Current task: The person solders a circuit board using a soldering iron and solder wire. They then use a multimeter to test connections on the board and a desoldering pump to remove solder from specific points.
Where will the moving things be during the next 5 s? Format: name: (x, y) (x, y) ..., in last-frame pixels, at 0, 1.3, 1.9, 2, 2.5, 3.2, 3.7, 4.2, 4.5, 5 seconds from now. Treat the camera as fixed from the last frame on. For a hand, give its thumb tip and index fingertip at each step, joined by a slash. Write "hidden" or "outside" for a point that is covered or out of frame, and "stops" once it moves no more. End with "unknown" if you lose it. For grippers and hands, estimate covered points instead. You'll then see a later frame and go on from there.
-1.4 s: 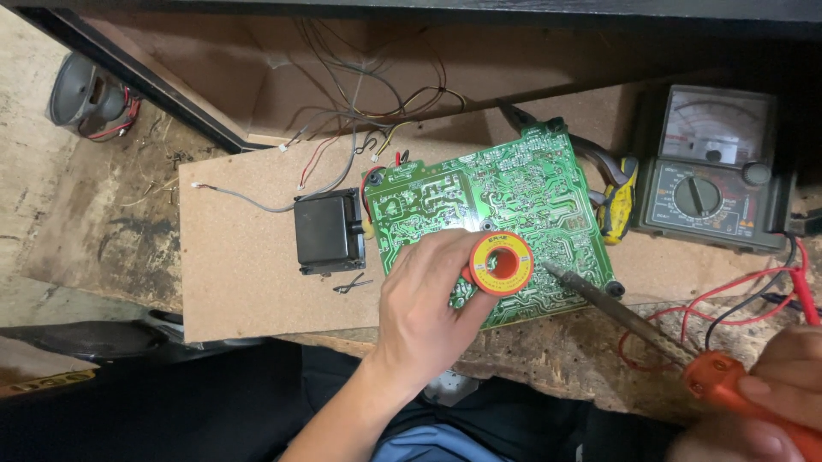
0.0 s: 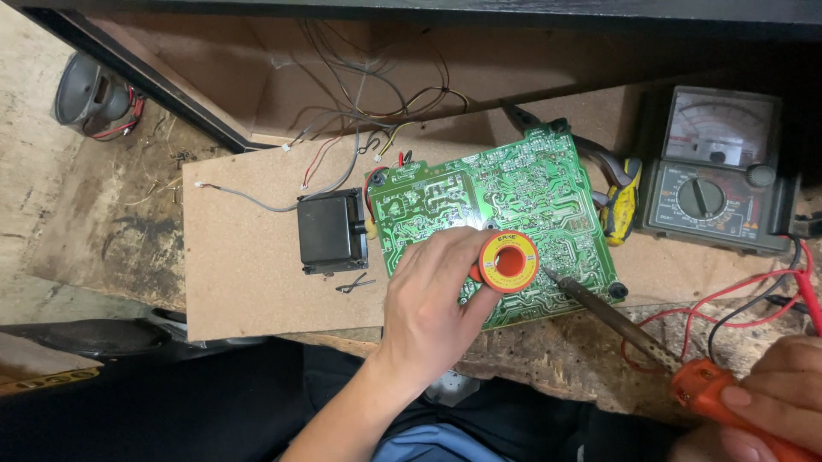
orange and yellow solder wire spool: (507, 262) (512, 263) (514, 266) (515, 266) (519, 266) (526, 265) (520, 266) (526, 267) stops
orange-handled soldering iron: (681, 373) (664, 372) (670, 363) (668, 366) (660, 371) (661, 372) (688, 377) (671, 373) (668, 371) (667, 363)
left hand: (502, 272)/(492, 237) (509, 270)/(493, 237) (510, 273)/(495, 244) (513, 275)/(495, 242) (513, 275)/(498, 241) (523, 272)/(504, 240) (520, 270)/(500, 242) (523, 274)/(506, 241) stops
right hand: (732, 444)/(722, 390) (691, 436)/(699, 390) (716, 414)/(712, 378) (702, 420)/(707, 381) (687, 433)/(692, 390) (686, 433)/(691, 396) (729, 440)/(740, 393) (708, 433)/(716, 393) (701, 436)/(707, 387) (718, 425)/(703, 377)

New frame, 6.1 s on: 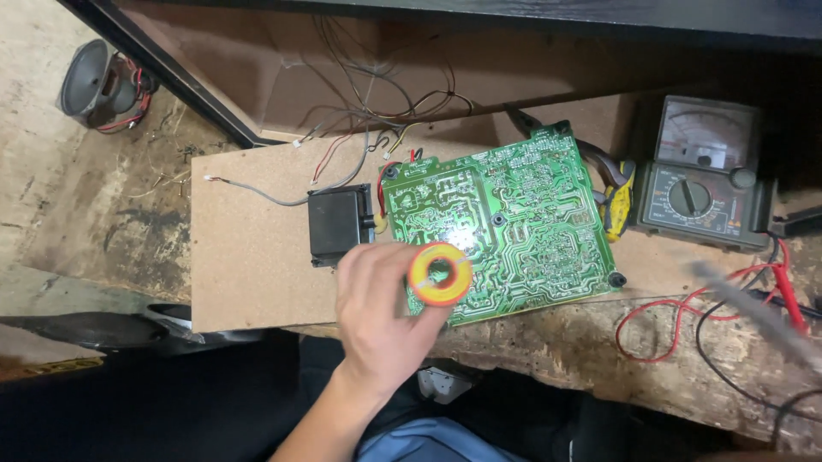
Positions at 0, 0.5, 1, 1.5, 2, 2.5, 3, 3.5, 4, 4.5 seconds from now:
orange and yellow solder wire spool: (441, 273) (401, 302) (517, 394) (517, 383) (463, 306) (482, 294) (493, 281) (496, 286) stops
orange-handled soldering iron: (796, 349) (757, 344) (677, 335) (608, 338) (758, 264) (740, 274) (717, 284) (712, 291) (712, 298) (709, 302)
left hand: (461, 281)/(421, 258) (436, 314)/(389, 289) (547, 403)/(515, 360) (564, 405)/(509, 356) (506, 310)/(453, 290) (507, 294)/(469, 275) (508, 280)/(485, 259) (513, 285)/(488, 267) (502, 287)/(492, 266) (504, 291)/(492, 266)

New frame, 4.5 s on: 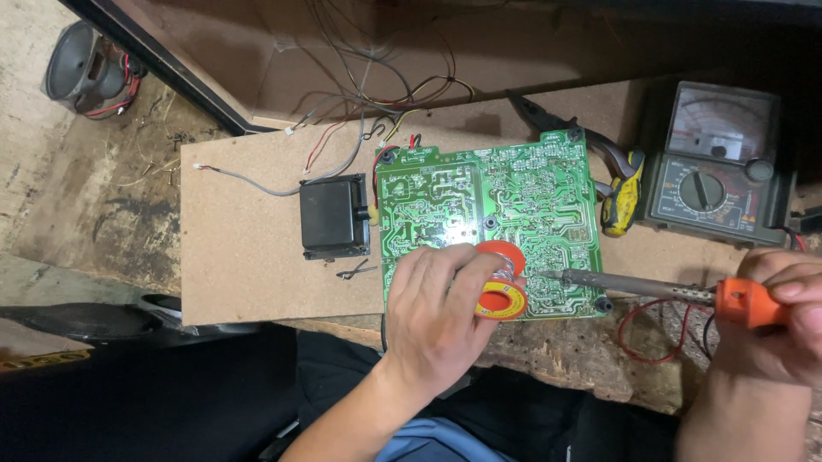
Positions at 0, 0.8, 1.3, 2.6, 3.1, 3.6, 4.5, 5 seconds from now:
orange and yellow solder wire spool: (500, 280) (506, 278) (509, 276) (511, 271) (514, 271) (515, 271) (519, 267) (522, 268)
orange-handled soldering iron: (719, 299) (714, 309) (714, 312) (710, 311) stops
left hand: (503, 285)/(491, 259) (508, 278)/(499, 256) (508, 277)/(502, 255) (521, 279)/(502, 246) (522, 274)/(507, 246) (523, 271)/(507, 247) (523, 275)/(512, 243) (524, 278)/(514, 245)
right hand: (798, 312)/(779, 302) (796, 334)/(775, 318) (795, 343)/(775, 322) (798, 340)/(773, 320) (797, 340)/(771, 321) (805, 340)/(773, 321) (809, 353)/(769, 322) (813, 358)/(771, 323)

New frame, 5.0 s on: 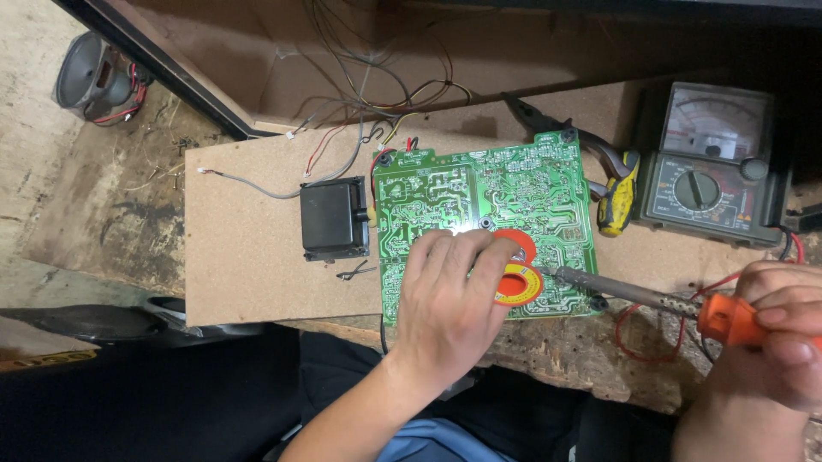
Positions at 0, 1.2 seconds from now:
right hand: (805, 355)/(766, 321) (792, 343)/(763, 321)

